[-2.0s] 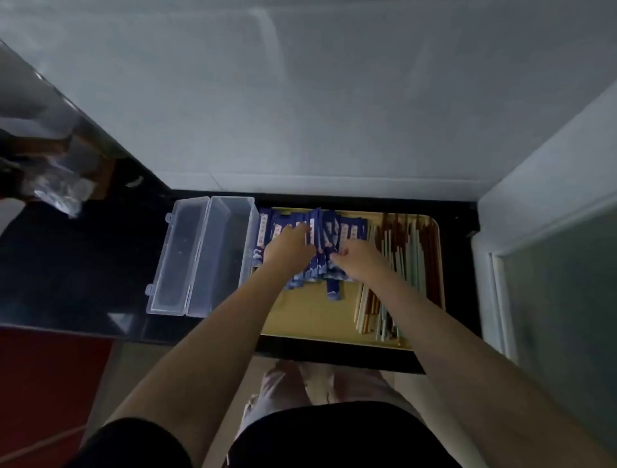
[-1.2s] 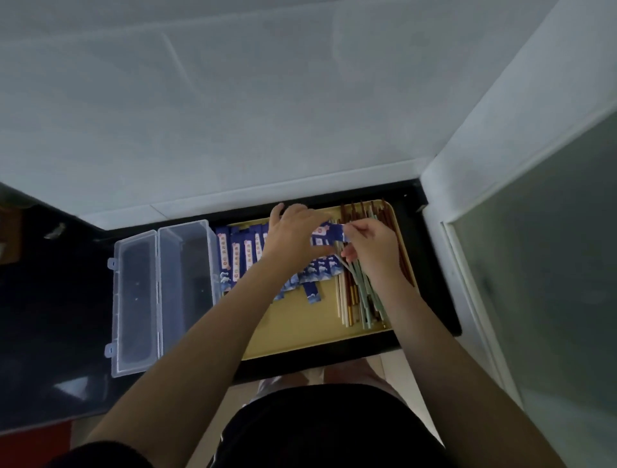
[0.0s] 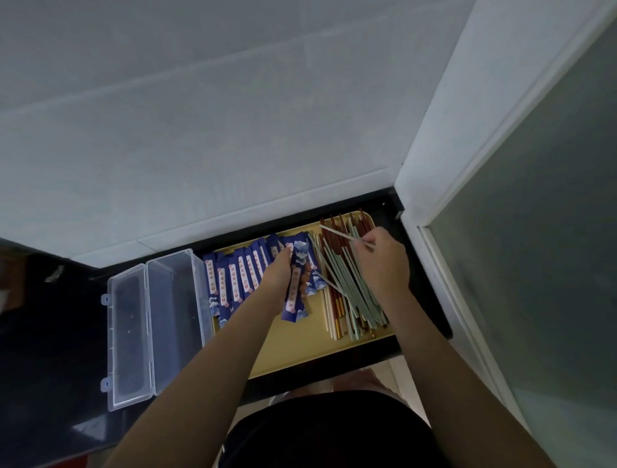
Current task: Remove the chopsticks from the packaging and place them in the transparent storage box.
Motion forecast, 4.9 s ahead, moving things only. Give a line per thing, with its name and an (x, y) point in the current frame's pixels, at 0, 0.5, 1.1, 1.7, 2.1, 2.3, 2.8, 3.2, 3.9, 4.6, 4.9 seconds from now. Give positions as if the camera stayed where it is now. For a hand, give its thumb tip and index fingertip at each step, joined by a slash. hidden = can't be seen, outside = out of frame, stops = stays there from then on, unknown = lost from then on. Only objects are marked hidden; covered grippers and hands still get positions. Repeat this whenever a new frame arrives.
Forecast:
blue paper chopstick sleeve: (294, 285) (296, 277) (306, 293) (307, 297) (295, 299) (289, 300) (290, 284) (271, 287) (187, 301) (212, 341) (208, 343)
pale green chopstick: (348, 236) (339, 226) (309, 246) (307, 252) (310, 253) (301, 255) (305, 251) (279, 239) (156, 263) (199, 303) (199, 303)
pale green chopstick: hidden hidden hidden (346, 278) (360, 228) (354, 211) (317, 238) (282, 236) (158, 263) (201, 303) (200, 302)
left hand: (291, 249)/(309, 270) (290, 261)/(300, 274) (307, 265)/(313, 266) (307, 272)/(310, 265) (296, 254)/(313, 272) (291, 252)/(307, 274) (292, 249)/(306, 271) (274, 243)/(285, 261) (162, 268)/(166, 274) (197, 309)/(198, 287) (188, 296)/(185, 285)
right hand: (357, 239)/(361, 245) (359, 199)/(354, 202) (347, 278)/(355, 281) (355, 282)/(358, 285) (366, 215)/(370, 220) (376, 197)/(373, 201) (319, 224)/(321, 216) (299, 229)/(285, 222) (189, 244)/(179, 242) (253, 278)/(257, 265) (272, 275)/(288, 256)

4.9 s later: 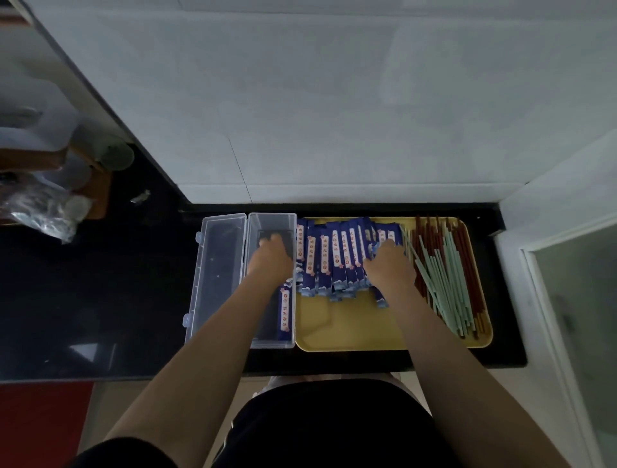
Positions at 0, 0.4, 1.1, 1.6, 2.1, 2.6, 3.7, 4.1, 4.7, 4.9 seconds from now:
blue paper chopstick sleeve: (285, 307) (288, 292) stops
blue paper chopstick sleeve: hidden (372, 242) (376, 231) (400, 237) (398, 277) (399, 278) (415, 279) (418, 284) (407, 306) (398, 291)
pale green chopstick: hidden hidden hidden hidden hidden hidden (431, 283) (440, 281) (482, 262) (474, 248)
left hand: (281, 256)/(276, 244) (333, 269)/(322, 245) (340, 269)/(317, 249) (394, 247)/(387, 203) (422, 253)/(413, 260) (408, 245)/(412, 259) (418, 292)/(409, 292) (416, 295)/(410, 299) (439, 289)/(425, 295) (430, 274)/(414, 279)
right hand: (368, 258)/(386, 244) (366, 269)/(373, 276) (378, 259)/(382, 261) (421, 230)/(420, 241) (431, 281)/(442, 279) (434, 283)/(439, 283) (434, 305)/(438, 306) (438, 296)/(442, 305) (483, 264)/(482, 252) (478, 246)/(471, 237)

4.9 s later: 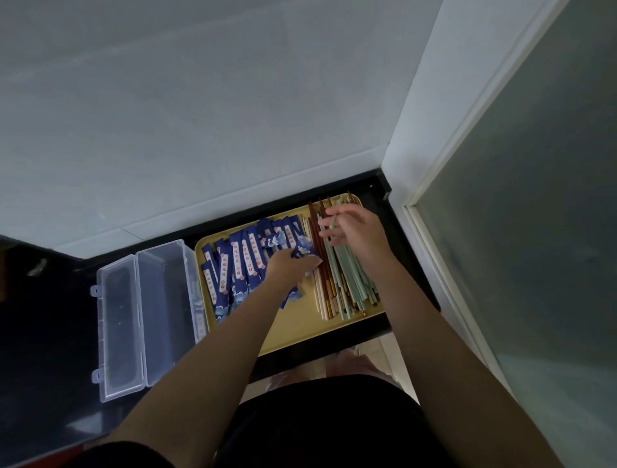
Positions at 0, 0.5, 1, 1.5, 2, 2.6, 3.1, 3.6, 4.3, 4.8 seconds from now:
blue paper chopstick sleeve: (292, 283) (278, 253) (291, 274) (309, 278) (302, 285) (306, 286) (287, 278) (270, 273) (232, 279) (169, 318)
pale green chopstick: (333, 223) (313, 199) (294, 227) (307, 232) (301, 238) (304, 236) (295, 229) (278, 226) (235, 222) (166, 263)
pale green chopstick: hidden hidden hidden hidden (342, 249) (345, 225) (330, 181) (289, 195) (238, 220) (170, 262)
left hand: (318, 257)/(304, 266) (293, 259)/(283, 265) (297, 244)/(297, 243) (310, 250)/(310, 249) (305, 259)/(308, 254) (317, 253)/(316, 256) (309, 246)/(299, 252) (293, 241)/(283, 246) (235, 231)/(239, 234) (165, 266)/(157, 246)
right hand: (334, 221)/(328, 214) (330, 175)/(317, 186) (353, 251)/(354, 253) (347, 271)/(349, 272) (344, 266)/(350, 261) (338, 246)/(340, 237) (338, 164)/(324, 175) (290, 183)/(282, 196) (252, 218)/(228, 194) (248, 261)/(253, 249)

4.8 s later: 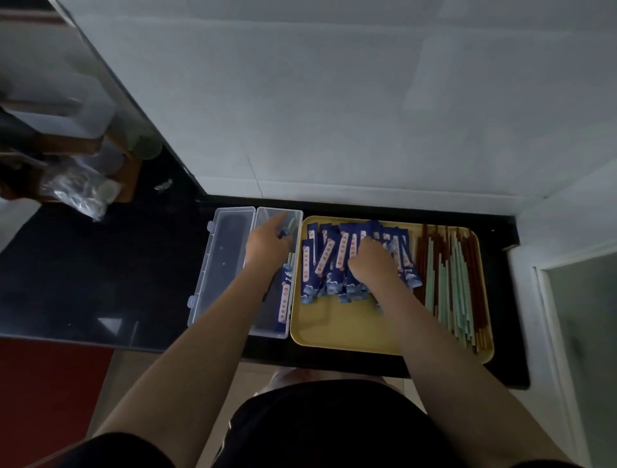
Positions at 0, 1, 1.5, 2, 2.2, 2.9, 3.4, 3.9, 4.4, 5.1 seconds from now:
blue paper chopstick sleeve: (272, 280) (287, 291) (290, 285) (293, 280) stops
blue paper chopstick sleeve: hidden (374, 242) (368, 234) (411, 254) (415, 283) (416, 286) (408, 285) (406, 293) (405, 295) (419, 299)
pale green chopstick: hidden hidden hidden hidden hidden (437, 282) (468, 249) (503, 242) (504, 242) (437, 251)
left hand: (286, 232)/(284, 210) (297, 248)/(295, 248) (331, 237)/(325, 217) (422, 256)/(400, 262) (422, 245)/(423, 270) (412, 256)/(426, 277) (403, 251)/(422, 274) (412, 249)/(419, 284) (411, 257)/(415, 289) (426, 264)/(429, 272)
right hand: (358, 258)/(362, 248) (363, 265)/(375, 253) (370, 241)/(374, 247) (458, 266)/(451, 271) (436, 298)/(450, 296) (433, 292)/(438, 293) (457, 267)/(459, 254) (529, 220)/(507, 229) (535, 222)/(513, 228) (435, 307)/(440, 309)

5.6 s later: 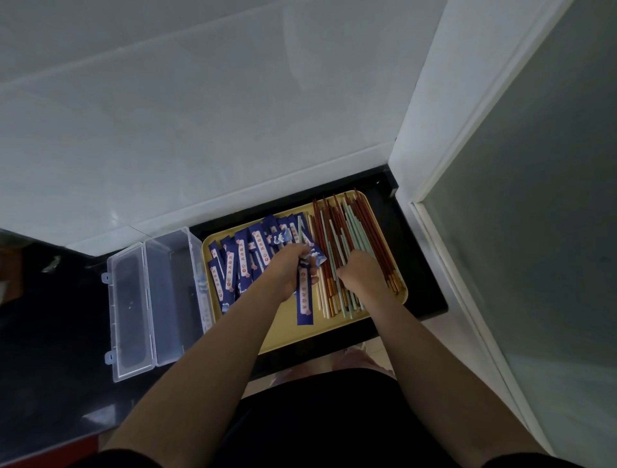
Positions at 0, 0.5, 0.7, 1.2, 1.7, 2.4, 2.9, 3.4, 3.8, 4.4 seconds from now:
blue paper chopstick sleeve: (304, 289) (294, 289) (290, 289) (280, 286) (261, 286) (173, 287) (202, 316) (200, 303) stops
blue paper chopstick sleeve: hidden hidden hidden hidden hidden hidden (267, 232) (246, 237) (276, 235) (310, 261)
pale green chopstick: (300, 234) (295, 229) (294, 230) (297, 222) (271, 228) (165, 231) (193, 276) (177, 273) hidden hidden
pale green chopstick: (345, 253) (324, 217) (335, 199) (314, 204) (276, 225) (171, 229) (197, 275) (180, 272) hidden hidden
left hand: (308, 250)/(311, 252) (298, 234)/(309, 239) (299, 243)/(305, 247) (297, 230)/(306, 244) (272, 231)/(282, 240) (170, 232)/(164, 225) (196, 290)/(192, 269) (239, 244)/(241, 209) (285, 249)/(273, 244) (315, 245)/(309, 233)
right hand: (343, 267)/(347, 266) (328, 222)/(322, 216) (343, 180)/(333, 189) (315, 194)/(309, 209) (292, 212)/(276, 202) (255, 231)/(255, 241) (268, 258)/(275, 241) (242, 231)/(248, 241) (331, 221)/(330, 235) (363, 254)/(366, 254)

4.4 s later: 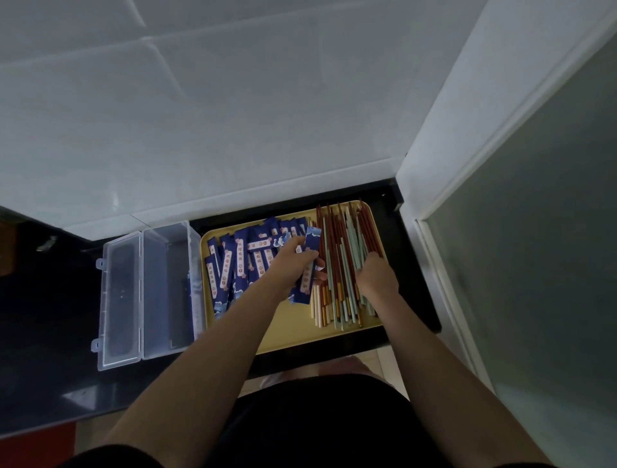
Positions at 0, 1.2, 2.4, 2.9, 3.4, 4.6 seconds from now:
blue paper chopstick sleeve: (308, 268) (301, 281) (307, 287) (313, 288) (309, 283) (274, 281)
pale green chopstick: (365, 251) (353, 218) (334, 236) (322, 246) (313, 241) (292, 240)
pale green chopstick: hidden hidden hidden (359, 252) (349, 228) (321, 214)
left hand: (315, 253)/(309, 240) (312, 254)/(315, 255) (324, 254)/(333, 253) (325, 259)/(328, 262) (317, 252)/(322, 248) (284, 243)/(294, 255)
right hand: (362, 266)/(365, 266) (363, 186)/(356, 192) (349, 225)/(343, 208) (359, 268)/(365, 267) (369, 245)/(371, 254) (343, 171)/(345, 185)

